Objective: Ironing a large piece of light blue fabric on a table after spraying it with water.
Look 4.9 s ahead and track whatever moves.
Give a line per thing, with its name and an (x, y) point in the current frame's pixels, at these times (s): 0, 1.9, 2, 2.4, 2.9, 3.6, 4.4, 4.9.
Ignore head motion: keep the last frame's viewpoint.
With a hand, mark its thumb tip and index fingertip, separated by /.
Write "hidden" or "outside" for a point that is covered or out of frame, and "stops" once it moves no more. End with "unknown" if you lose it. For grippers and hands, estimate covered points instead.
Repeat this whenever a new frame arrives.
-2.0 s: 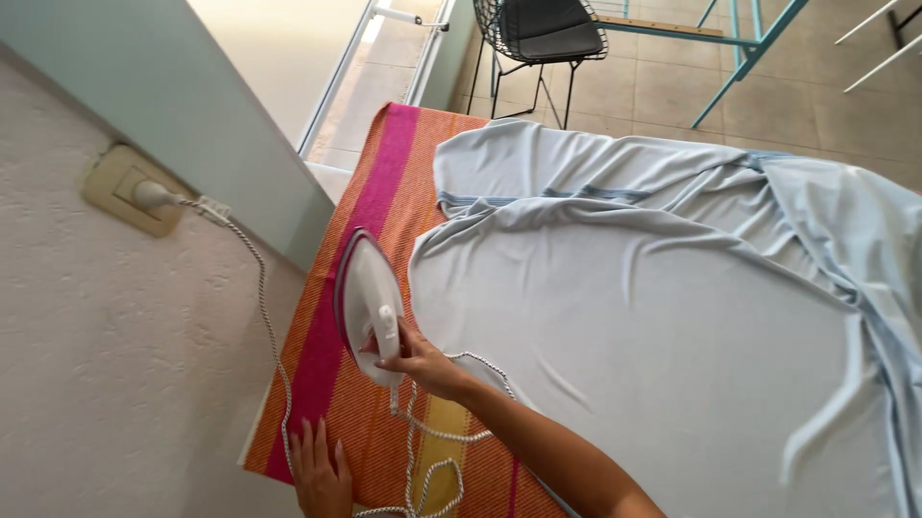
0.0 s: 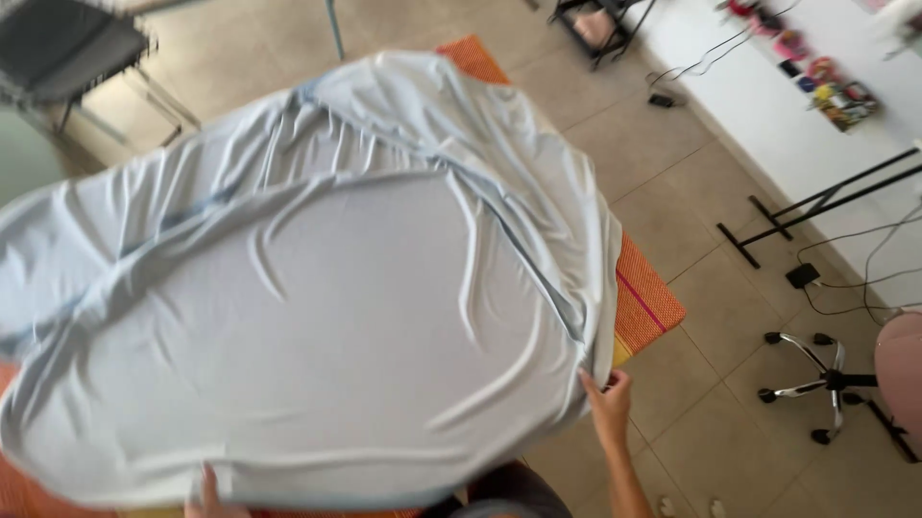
large light blue fabric: (324, 295) (361, 323) (356, 308) (353, 255) (373, 233) (351, 235) (401, 210) (422, 227)
right hand: (586, 378)/(610, 377) (656, 391)/(674, 386) (648, 349)/(669, 338) (468, 221)/(469, 199) (501, 153)/(506, 147) (397, 169)/(400, 159) (510, 264)/(515, 242) (567, 276)/(572, 278)

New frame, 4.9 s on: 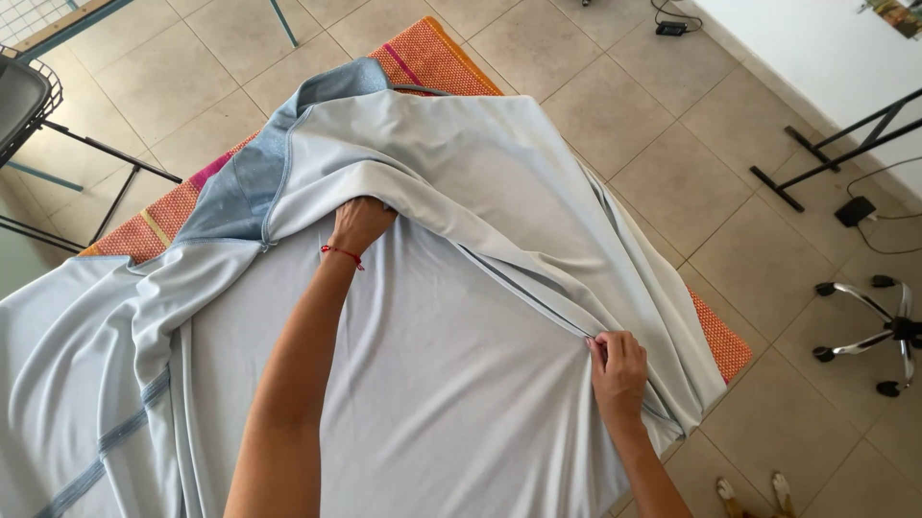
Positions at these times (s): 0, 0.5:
left hand: (386, 196)/(379, 200) (389, 223)/(375, 245)
right hand: (592, 340)/(598, 346) (608, 385)/(623, 386)

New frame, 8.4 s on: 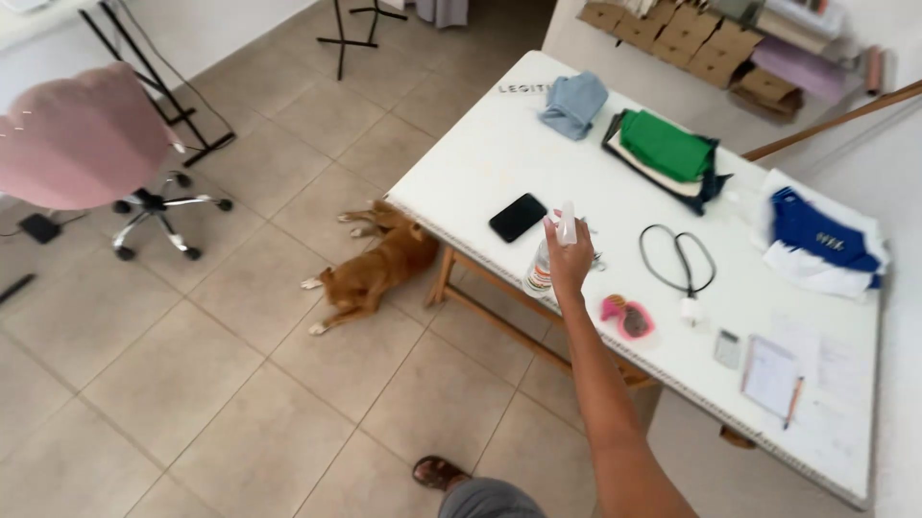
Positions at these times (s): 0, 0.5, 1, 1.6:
clear spray bottle: (549, 256) (582, 275) hidden hidden
right hand: (546, 224)/(559, 220) (519, 221)/(532, 213) unknown

